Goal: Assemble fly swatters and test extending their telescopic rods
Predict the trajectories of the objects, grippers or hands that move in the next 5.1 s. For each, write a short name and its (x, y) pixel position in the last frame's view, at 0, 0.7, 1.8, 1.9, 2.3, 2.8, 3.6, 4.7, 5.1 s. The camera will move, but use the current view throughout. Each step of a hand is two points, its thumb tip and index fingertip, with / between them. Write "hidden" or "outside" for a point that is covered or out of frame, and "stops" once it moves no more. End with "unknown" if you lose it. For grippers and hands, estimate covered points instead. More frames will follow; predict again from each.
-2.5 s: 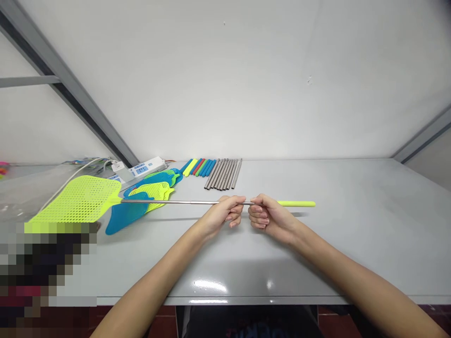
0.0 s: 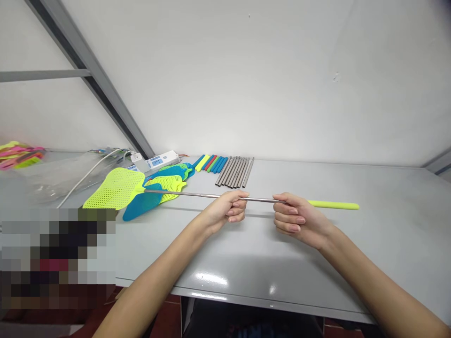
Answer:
yellow-green telescopic fly swatter: (217, 196) (210, 193) (200, 205) (199, 205) (200, 205) (194, 203) (190, 204) (195, 196) (197, 200)
left hand: (248, 194)/(232, 204) (241, 192)/(225, 203) (261, 206)/(256, 232) (260, 206)/(255, 232) (259, 206)/(254, 229) (259, 204)/(248, 218) (256, 199)/(243, 211) (251, 193)/(237, 205) (248, 187)/(242, 209)
right hand: (278, 198)/(297, 212) (278, 197)/(297, 212) (265, 206)/(275, 227) (264, 207)/(275, 227) (263, 206)/(275, 225) (263, 207)/(280, 220) (272, 201)/(290, 210) (278, 196)/(296, 207) (274, 196)/(292, 211)

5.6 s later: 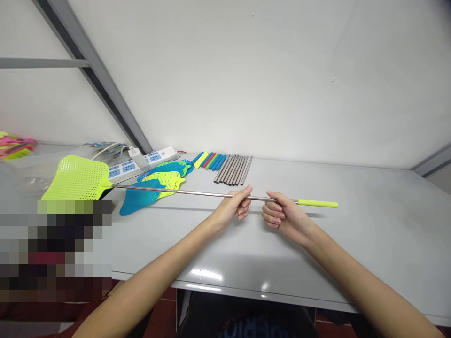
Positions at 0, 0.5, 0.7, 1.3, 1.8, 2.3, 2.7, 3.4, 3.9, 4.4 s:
yellow-green telescopic fly swatter: (197, 193) (200, 195) (199, 197) (197, 198) (198, 192) (195, 186) (193, 184) (192, 184) (195, 186) (191, 191)
left hand: (252, 187)/(244, 206) (257, 195)/(247, 217) (256, 194)/(248, 222) (257, 201)/(251, 219) (256, 195)/(247, 206) (247, 188)/(237, 199) (242, 187)/(230, 197) (236, 187)/(220, 196) (241, 186)/(231, 199) (258, 194)/(254, 213)
right hand: (270, 193)/(282, 211) (265, 198)/(276, 217) (264, 199)/(274, 217) (263, 203)/(275, 220) (268, 199)/(282, 211) (275, 194)/(292, 205) (275, 194)/(292, 204) (276, 193)/(292, 204) (276, 192)/(290, 204) (267, 198)/(278, 214)

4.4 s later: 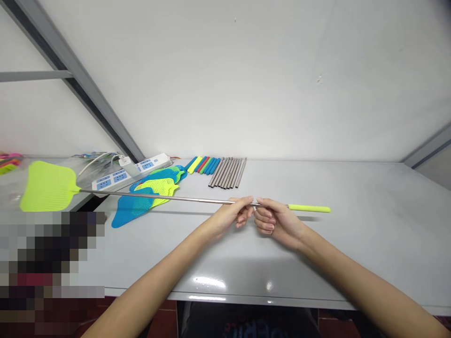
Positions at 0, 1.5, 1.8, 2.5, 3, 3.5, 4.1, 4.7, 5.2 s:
yellow-green telescopic fly swatter: (183, 198) (179, 202) (178, 199) (180, 201) (168, 208) (173, 205) (187, 201) (200, 207) (224, 189)
left hand: (252, 197)/(248, 216) (255, 201)/(246, 215) (249, 199)/(240, 212) (247, 198)/(238, 213) (264, 201)/(262, 220) (269, 201)/(256, 215) (259, 197)/(245, 212) (263, 200)/(250, 215) (270, 190)/(259, 201)
right hand: (261, 200)/(273, 216) (278, 203)/(295, 215) (279, 201)/(296, 213) (288, 199)/(305, 211) (283, 201)/(299, 220) (292, 201)/(311, 215) (300, 199)/(320, 212) (304, 198)/(323, 210) (307, 194)/(324, 208)

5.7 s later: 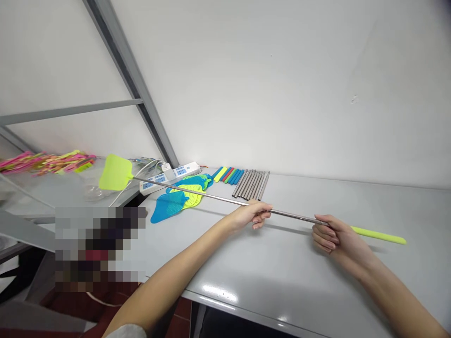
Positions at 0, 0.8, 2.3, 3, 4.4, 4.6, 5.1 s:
yellow-green telescopic fly swatter: (240, 203) (218, 204) (219, 196) (223, 204) (253, 197) (288, 194) (300, 199)
left hand: (272, 207)/(258, 217) (271, 210)/(261, 222) (267, 203)/(257, 214) (278, 211)/(276, 225) (248, 189)/(259, 192) (238, 185)/(247, 188) (249, 191)/(258, 194)
right hand: (319, 218)/(337, 236) (316, 217)/(329, 235) (324, 215)/(340, 226) (305, 221)/(296, 218) (303, 190)/(300, 192) (327, 191)/(325, 194) (301, 197)/(295, 197)

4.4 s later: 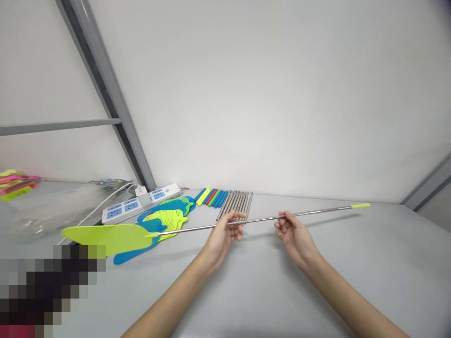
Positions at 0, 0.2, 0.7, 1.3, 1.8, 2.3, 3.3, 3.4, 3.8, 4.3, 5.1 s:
yellow-green telescopic fly swatter: (240, 223) (273, 217) (284, 221) (278, 235) (284, 242) (280, 247) (295, 239) (293, 238) (292, 241) (292, 242) (298, 239)
left hand: (235, 214)/(246, 216) (224, 210)/(233, 212) (236, 215)/(245, 217) (250, 229)/(254, 252) (254, 237)/(260, 262) (258, 239)/(267, 273) (242, 225)/(254, 237) (243, 226)/(257, 238) (244, 226)/(262, 243) (249, 228)/(269, 246) (248, 227)/(259, 239)
right hand: (286, 212)/(283, 214) (306, 211)/(305, 214) (285, 218)/(280, 219) (277, 224)/(275, 243) (275, 230)/(276, 261) (269, 235)/(271, 269) (276, 228)/(281, 253) (276, 227)/(281, 253) (275, 229)/(279, 256) (273, 230)/(274, 258) (273, 226)/(279, 254)

